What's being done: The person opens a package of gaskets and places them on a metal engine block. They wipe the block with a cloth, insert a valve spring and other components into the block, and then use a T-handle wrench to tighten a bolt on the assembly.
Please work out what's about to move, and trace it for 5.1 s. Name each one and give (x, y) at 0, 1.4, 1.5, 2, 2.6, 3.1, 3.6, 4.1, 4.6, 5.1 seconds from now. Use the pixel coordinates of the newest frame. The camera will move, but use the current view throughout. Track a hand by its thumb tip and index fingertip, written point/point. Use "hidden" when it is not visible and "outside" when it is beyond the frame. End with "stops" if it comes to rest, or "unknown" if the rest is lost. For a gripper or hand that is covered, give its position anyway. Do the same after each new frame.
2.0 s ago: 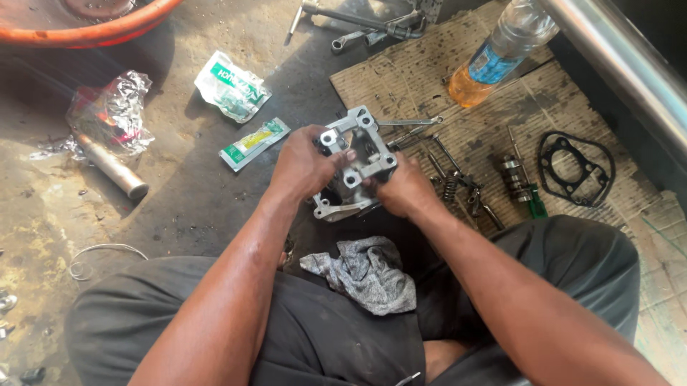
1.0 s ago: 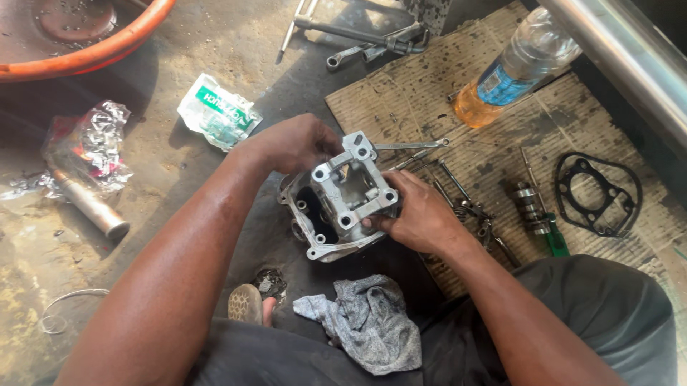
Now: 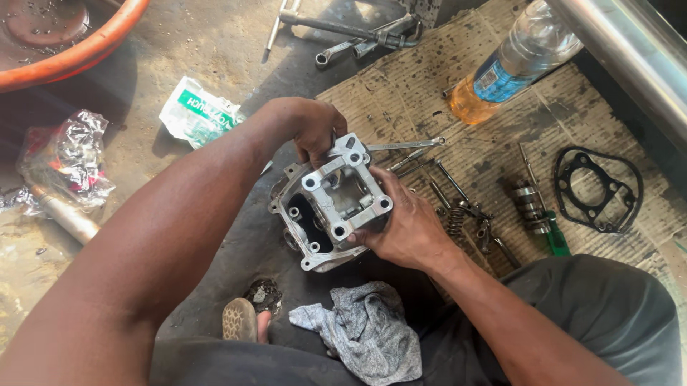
aluminium engine cylinder head: (333, 204) (331, 205) (331, 204) (329, 204) (334, 198) (362, 216) (363, 221) (363, 225) (364, 223) (360, 220)
left hand: (319, 175)/(340, 147) (313, 176)/(337, 153) (316, 174)/(334, 159) (320, 172)/(339, 150) (297, 171)/(277, 174) (396, 183)/(380, 167) (409, 184)/(389, 119) (411, 190)/(395, 135) (412, 189)/(402, 143) (408, 180)/(381, 126)
right hand: (350, 239)/(374, 165) (334, 259)/(377, 176) (333, 256)/(377, 172) (333, 256)/(376, 172) (358, 195)/(384, 166) (357, 251)/(382, 216) (397, 222)/(408, 157) (395, 225)/(397, 181) (396, 218)/(404, 173) (388, 208)/(418, 157)

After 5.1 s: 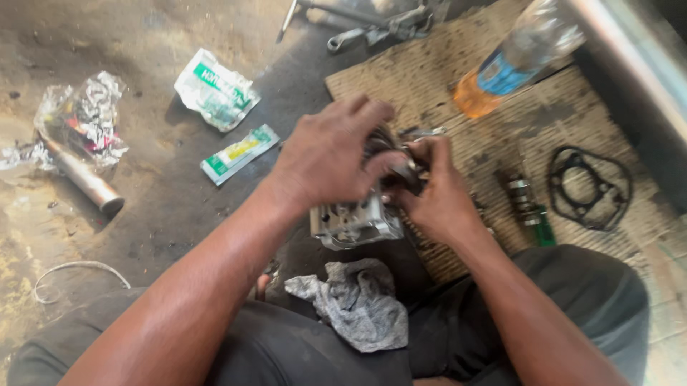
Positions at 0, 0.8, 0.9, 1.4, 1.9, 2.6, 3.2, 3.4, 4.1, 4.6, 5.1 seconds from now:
aluminium engine cylinder head: (360, 202) (328, 133) (319, 141) (344, 157) (349, 158) (326, 141) (328, 135) (339, 138) (334, 142) (388, 169) (357, 135)
grey cloth rag: (354, 302) (354, 302) (354, 302) (354, 302) (354, 302) (387, 278) (349, 322) (418, 184) (362, 282) (387, 277) (372, 230)
left hand: (408, 164)/(386, 111) (277, 173)/(297, 149) (281, 172)/(296, 155) (311, 182)/(310, 168) (317, 187)/(313, 175) (286, 166)/(304, 153) (290, 170)/(296, 165) (295, 182)/(288, 164) (300, 178)/(310, 160) (306, 191)/(328, 171) (310, 176)/(320, 147)
right hand: (387, 193)/(419, 146) (375, 339)/(367, 302) (386, 293)/(389, 221) (387, 173)/(385, 149) (385, 183)/(383, 155) (401, 232)/(388, 225) (354, 263)/(356, 250) (375, 206)/(385, 199) (431, 190)/(385, 165) (421, 160)/(386, 145) (451, 120)/(382, 106)

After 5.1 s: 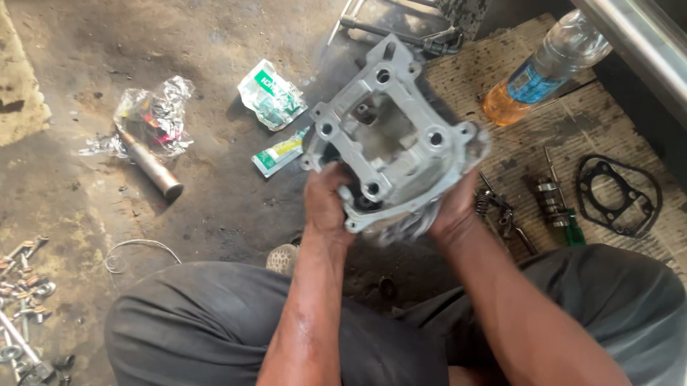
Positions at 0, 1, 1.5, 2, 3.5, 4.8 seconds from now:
aluminium engine cylinder head: (392, 137) (376, 164) (389, 170) (412, 200) (369, 204) (344, 199)
grey cloth rag: (406, 223) (398, 272) stops
left hand: (348, 174)/(357, 148) (339, 178)/(336, 158) (353, 182)/(352, 166) (367, 195)/(366, 181) (388, 206)/(357, 182) (329, 169)/(335, 169)
right hand: (482, 123)/(414, 114) (427, 174)/(430, 156) (464, 136)/(449, 138) (445, 160)/(443, 162) (430, 248)/(415, 209) (551, 331)/(535, 301)

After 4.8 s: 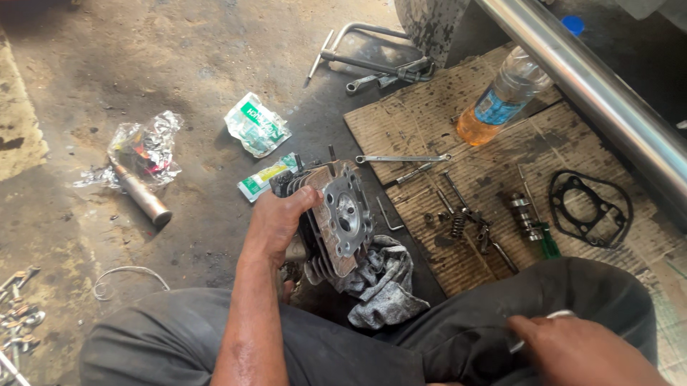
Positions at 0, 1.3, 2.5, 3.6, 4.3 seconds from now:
aluminium engine cylinder head: (327, 220) (311, 210) (314, 200) (320, 198) (301, 204)
steel engine valve: hidden (349, 189) (328, 189) (337, 190) (325, 183)
left hand: (311, 192)/(318, 192) (285, 177)/(293, 183) (299, 165)/(300, 178) (299, 157)/(289, 167) (270, 158)/(280, 169)
right hand: (539, 345)/(522, 315) (356, 187)/(355, 179) (327, 189)/(334, 157) (380, 159)/(391, 150) (333, 173)/(335, 157)

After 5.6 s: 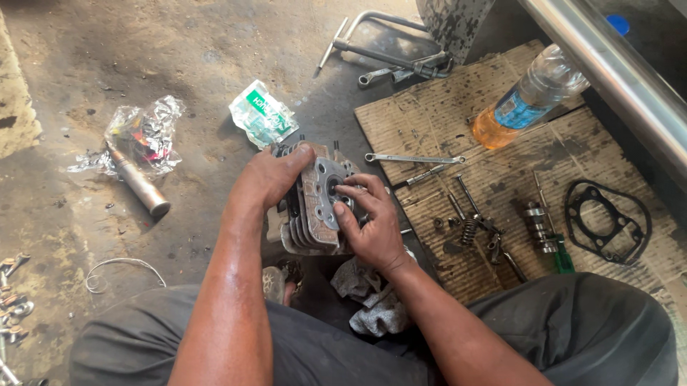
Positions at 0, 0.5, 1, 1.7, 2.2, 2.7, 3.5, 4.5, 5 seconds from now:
aluminium engine cylinder head: (317, 199) (315, 200) (314, 199) (317, 196) (316, 197) (317, 198) (324, 195) (379, 213) (378, 176)
steel engine valve: (334, 189) (335, 185) (335, 184) (337, 183) (336, 183) (336, 182) (345, 184) (397, 216) (391, 161)
steel engine valve: (467, 194) (467, 194) (467, 194) (467, 194) (467, 194) (467, 194) (464, 171) (451, 165) (443, 162)
left hand: (309, 151)/(288, 158) (309, 150)/(290, 162) (308, 152)/(294, 165) (310, 149)/(304, 165) (309, 148)/(301, 162) (310, 149)/(299, 163) (326, 165)/(264, 144) (390, 201)/(389, 133) (370, 168)/(324, 155)
right hand: (335, 206)/(338, 189) (334, 196)/(339, 183) (335, 199)/(339, 186) (337, 197)/(342, 182) (335, 193)/(340, 180) (337, 194)/(339, 183) (458, 180)/(465, 159) (422, 244)/(425, 170) (453, 174)/(444, 157)

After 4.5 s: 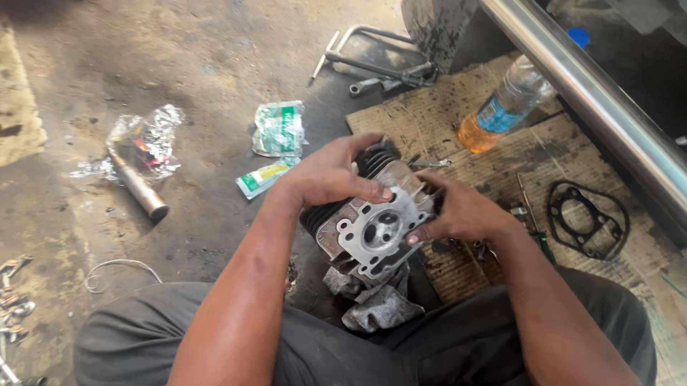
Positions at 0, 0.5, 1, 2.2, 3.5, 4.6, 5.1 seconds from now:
aluminium engine cylinder head: (370, 214) (369, 179) (357, 188) (360, 184) (362, 187) (355, 188) (356, 183)
steel engine valve: (388, 218) (381, 166) hidden hidden hidden hidden hidden
steel engine valve: (439, 169) (430, 165) (386, 175) (372, 183) (368, 183) (369, 189) (372, 180)
left hand: (379, 201)/(378, 138) (361, 172)/(317, 161) (348, 182)/(326, 165) (350, 182)/(323, 163) (347, 179)/(311, 164) (348, 188)/(320, 169) (346, 184)/(318, 169)
right hand: (412, 244)/(415, 174) (441, 177)/(433, 161) (390, 170)/(391, 156) (356, 221)/(369, 186) (443, 134)/(464, 116) (366, 187)/(366, 159) (347, 231)/(365, 195)

